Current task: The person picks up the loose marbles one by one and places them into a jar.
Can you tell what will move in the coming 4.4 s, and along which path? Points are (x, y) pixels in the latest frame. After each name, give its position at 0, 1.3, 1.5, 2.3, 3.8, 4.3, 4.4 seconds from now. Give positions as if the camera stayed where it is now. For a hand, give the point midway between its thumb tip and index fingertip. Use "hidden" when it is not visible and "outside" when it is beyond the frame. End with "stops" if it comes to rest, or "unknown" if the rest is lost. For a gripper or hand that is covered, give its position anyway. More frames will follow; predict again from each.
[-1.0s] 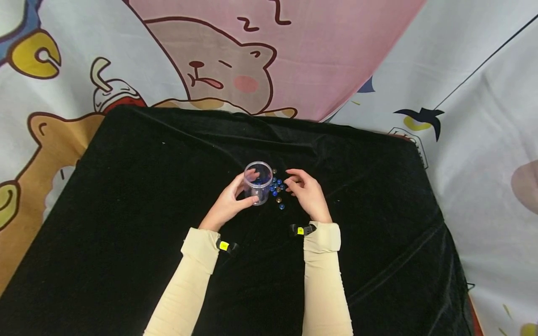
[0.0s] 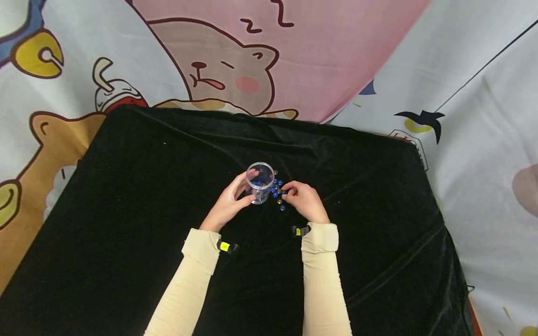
dark glass marble: (285, 191) (284, 170) (280, 168) (269, 168) (264, 172) hidden hidden
right hand: (289, 193) (292, 170) (288, 167) (275, 168) stops

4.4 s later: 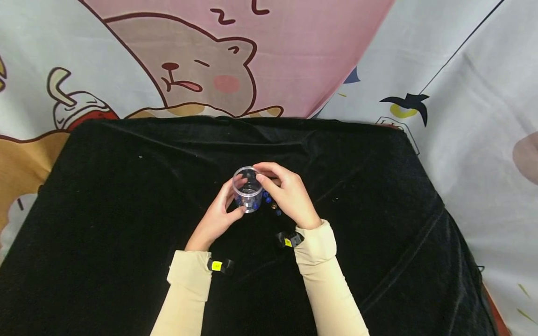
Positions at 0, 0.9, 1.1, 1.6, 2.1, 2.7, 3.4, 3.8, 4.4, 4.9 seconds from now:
blue glass marble: (279, 213) (279, 213) (279, 213) (279, 213) hidden hidden (274, 200) (274, 187) (274, 170) (265, 166)
right hand: (261, 171) (274, 170) (276, 180) (276, 197) (280, 206) (279, 213) (282, 203) (280, 187) (278, 168) (270, 164)

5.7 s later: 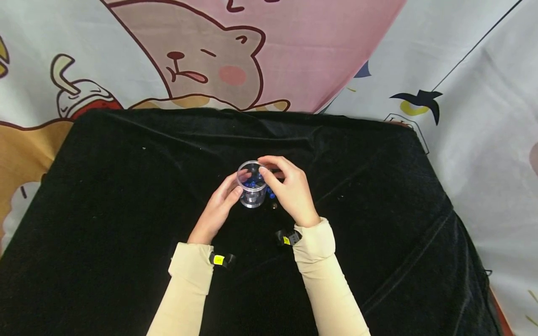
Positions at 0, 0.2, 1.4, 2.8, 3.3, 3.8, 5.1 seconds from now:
right hand: (266, 164) (266, 165) (272, 161) (285, 171) (283, 184) (280, 191) (283, 188)

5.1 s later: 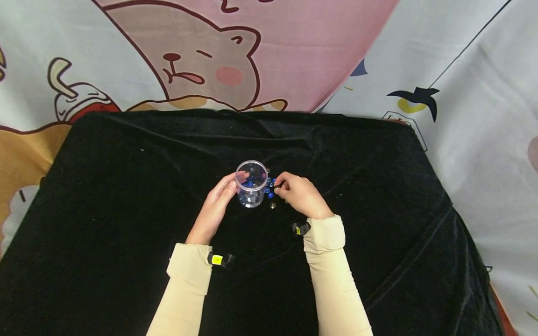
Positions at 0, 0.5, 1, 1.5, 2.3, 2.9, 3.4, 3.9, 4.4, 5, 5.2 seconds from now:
amber glass marble: (277, 186) (274, 178) (271, 166) (262, 163) (259, 164) (258, 165) (258, 165) hidden hidden hidden hidden
right hand: (281, 188) (278, 177) (278, 164) (269, 164) (264, 165) (264, 165) (264, 165) (265, 165) (271, 160) (281, 163) (282, 166)

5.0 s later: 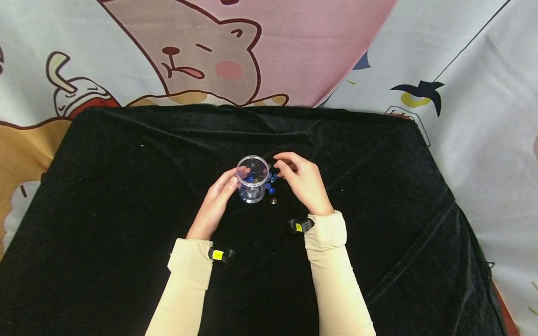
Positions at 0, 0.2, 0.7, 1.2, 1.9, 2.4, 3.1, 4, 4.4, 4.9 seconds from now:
blue glass marble: (276, 176) (276, 176) (276, 176) (276, 176) (276, 184) (278, 184) (276, 176) (272, 164) (268, 159) (264, 162)
right hand: (282, 159) (283, 162) (283, 168) (278, 176) (280, 184) (282, 185) (281, 178) (276, 164) (273, 157) (266, 161)

